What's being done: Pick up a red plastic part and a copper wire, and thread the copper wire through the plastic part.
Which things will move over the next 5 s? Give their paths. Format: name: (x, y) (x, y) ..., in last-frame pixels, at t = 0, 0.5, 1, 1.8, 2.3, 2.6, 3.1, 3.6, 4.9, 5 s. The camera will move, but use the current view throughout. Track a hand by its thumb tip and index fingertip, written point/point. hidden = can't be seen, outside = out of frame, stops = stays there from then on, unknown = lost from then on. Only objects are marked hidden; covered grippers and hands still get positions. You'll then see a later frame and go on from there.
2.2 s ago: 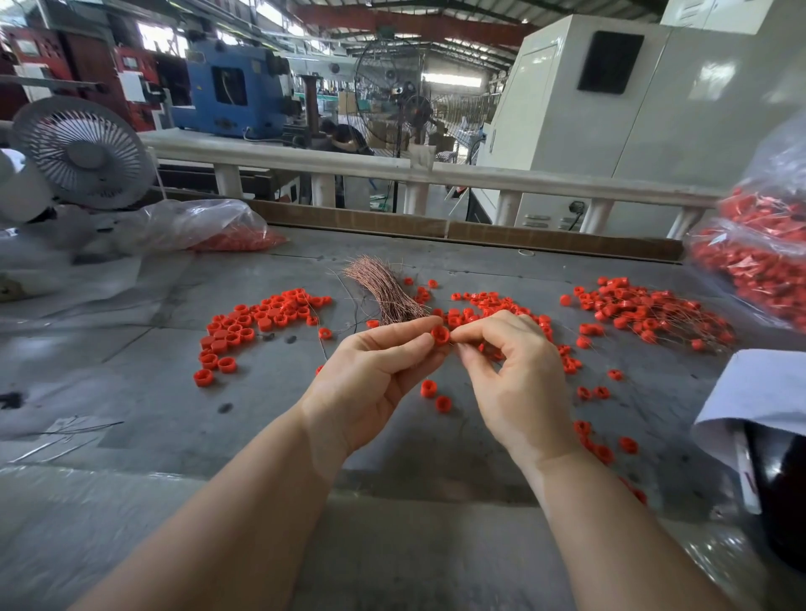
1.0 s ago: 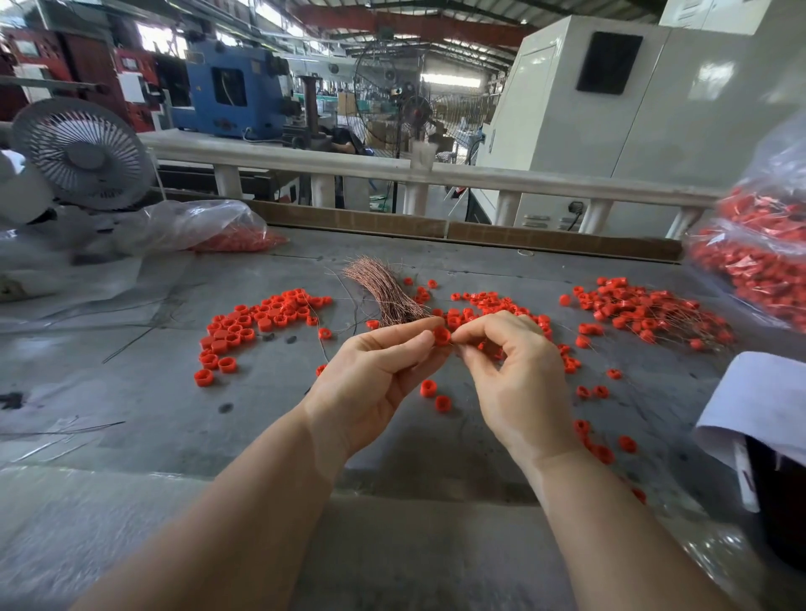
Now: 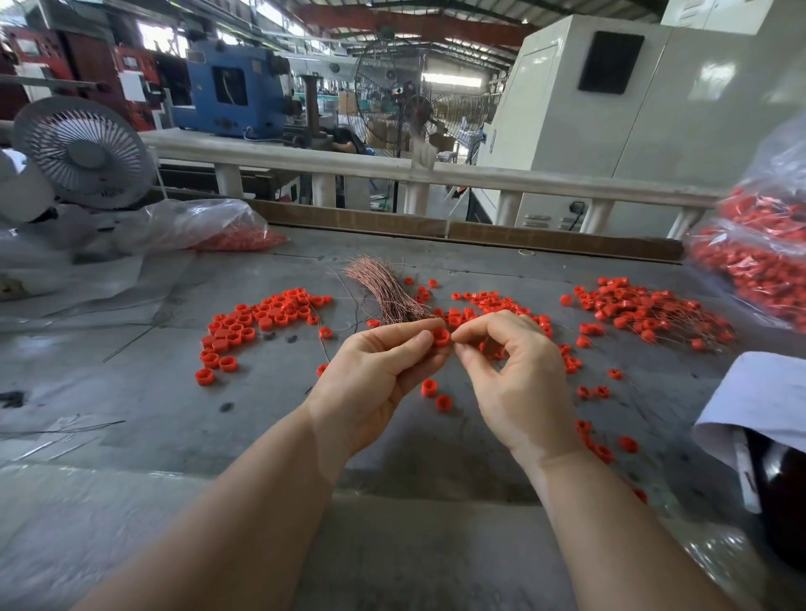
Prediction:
red plastic cap: (442, 336) (441, 337) (440, 330) (426, 323) (416, 333) (409, 336) (420, 329) (438, 338) (442, 341) (444, 341)
thin copper wire: (455, 344) (456, 344) (456, 335) (448, 327) (440, 340) (419, 369) (432, 373) (459, 426) (462, 433) (461, 432)
small red plastic insert: (445, 403) (445, 403) (445, 403) (445, 403) (445, 403) (445, 403) (449, 385) (458, 340) (458, 338) (453, 327)
left hand: (430, 338)/(448, 327) (430, 345)/(446, 324) (432, 339)/(455, 319) (425, 331)/(439, 315) (411, 338)/(419, 325) (402, 338)/(412, 328) (416, 333)/(427, 319) (432, 341)/(444, 330) (435, 346)/(450, 333) (436, 345)/(450, 334)
right hand: (457, 342)/(452, 341) (458, 340)/(448, 340) (455, 337)/(457, 338) (437, 343)/(434, 333) (484, 346)/(475, 345) (456, 375)/(435, 375) (449, 373)/(440, 375) (451, 340)/(455, 329) (457, 334)/(453, 335) (452, 340)/(447, 334)

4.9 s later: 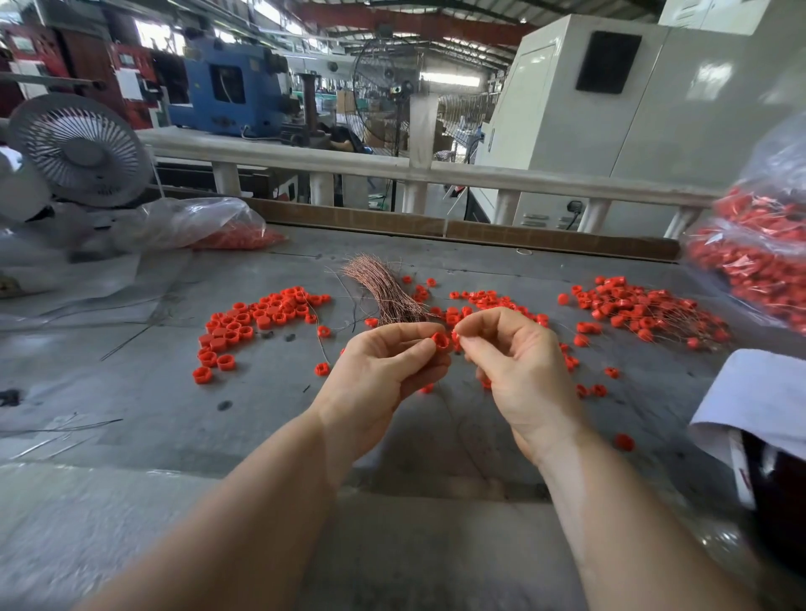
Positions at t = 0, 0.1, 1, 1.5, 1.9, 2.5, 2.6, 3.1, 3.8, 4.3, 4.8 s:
thin copper wire: (460, 431) (459, 431) (451, 429) (449, 426) (449, 425) (448, 426) (449, 426) (442, 425) (440, 424) (439, 428) (440, 432)
small red plastic insert: (456, 336) (450, 326) (453, 327) (452, 325) (447, 328) (447, 328) (446, 328) (445, 332) (443, 335) stops

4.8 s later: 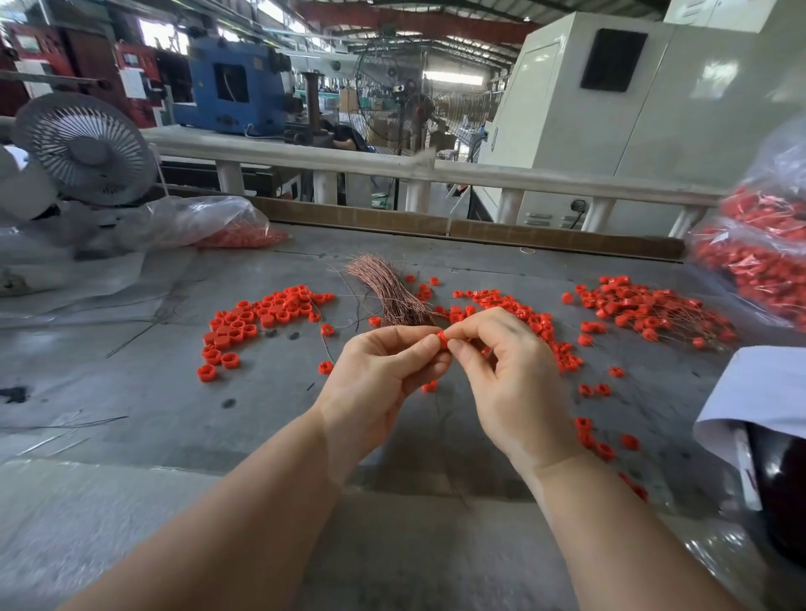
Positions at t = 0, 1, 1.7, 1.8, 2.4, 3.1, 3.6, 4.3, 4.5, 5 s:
thin copper wire: (445, 431) (433, 433) (422, 431) (423, 431) (448, 412) (449, 405) (452, 408) (453, 333) (453, 331) (446, 337)
left hand: (435, 342)/(448, 335) (446, 345)/(453, 336) (444, 341)/(458, 347) (442, 340)/(460, 349) (440, 344)/(457, 350) (447, 340)/(458, 334) (445, 342)/(456, 344) (437, 340)/(447, 323) (436, 339)/(450, 323) (439, 347)/(442, 337)
right hand: (452, 335)/(445, 338) (456, 335)/(446, 332) (449, 340)/(451, 336) (453, 339)/(454, 336) (452, 348)/(456, 348) (445, 335)/(448, 337) (441, 342)/(445, 345) (449, 336)/(454, 321) (455, 332)/(452, 322) (451, 339)/(448, 337)

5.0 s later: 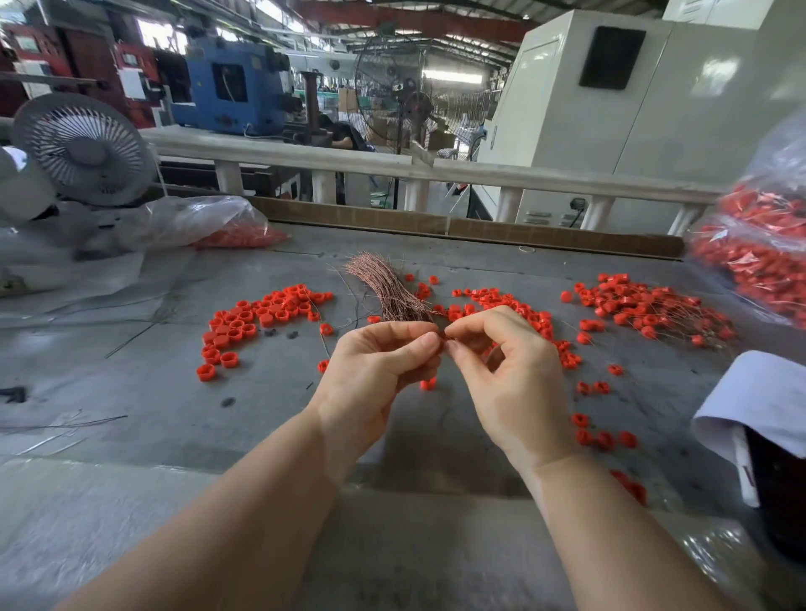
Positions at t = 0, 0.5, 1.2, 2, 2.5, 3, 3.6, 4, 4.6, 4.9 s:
thin copper wire: (443, 335) (442, 316) (460, 316) hidden hidden hidden hidden hidden hidden hidden
red plastic cap: (358, 348) (358, 348) (358, 348) (358, 348) (358, 348) (358, 348) (389, 362) (376, 362) (360, 361) (360, 361)
left hand: (437, 345)/(440, 336) (429, 333)/(433, 321) (432, 336)/(441, 318) (425, 336)/(438, 331) (427, 341)/(440, 333) (355, 336)/(353, 309) (385, 354)/(398, 345) (429, 345)/(429, 336) (444, 370)/(460, 366) (452, 385)/(471, 382)
right hand: (449, 338)/(446, 335) (455, 330)/(449, 315) (498, 318)/(490, 306) (581, 339)/(617, 316) (569, 336)/(608, 296) (501, 341)/(480, 330) (476, 360)/(460, 356) (475, 358)/(456, 356) (465, 356)/(451, 353) (447, 347)/(440, 362)

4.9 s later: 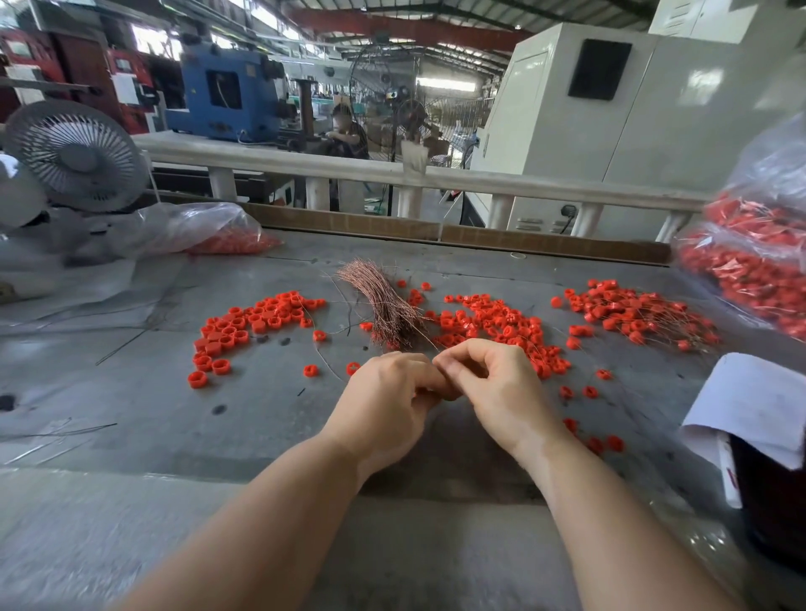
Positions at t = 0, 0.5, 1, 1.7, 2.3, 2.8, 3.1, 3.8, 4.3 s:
red plastic cap: (353, 368) (353, 368) (353, 368) (411, 348) (441, 348) (420, 347) (428, 341) stops
thin copper wire: (429, 341) (453, 338) (454, 333) (456, 325) (447, 341) (448, 342) (447, 341) (444, 345) (446, 348)
left hand: (443, 391)/(462, 388) (425, 380)/(437, 369) (371, 337)/(378, 319) (417, 353)/(421, 341) (436, 357)/(447, 339) (428, 360)/(433, 333) (421, 347)/(436, 329) (429, 350)/(437, 329) (430, 354)/(438, 329)
right hand: (438, 354)/(430, 368) (476, 327)/(470, 335) (549, 305)/(549, 302) (470, 333)/(458, 313) (456, 345)/(441, 330) (465, 341)/(450, 338) (465, 337)/(448, 333) (451, 346)/(443, 345) (453, 348)/(445, 351)

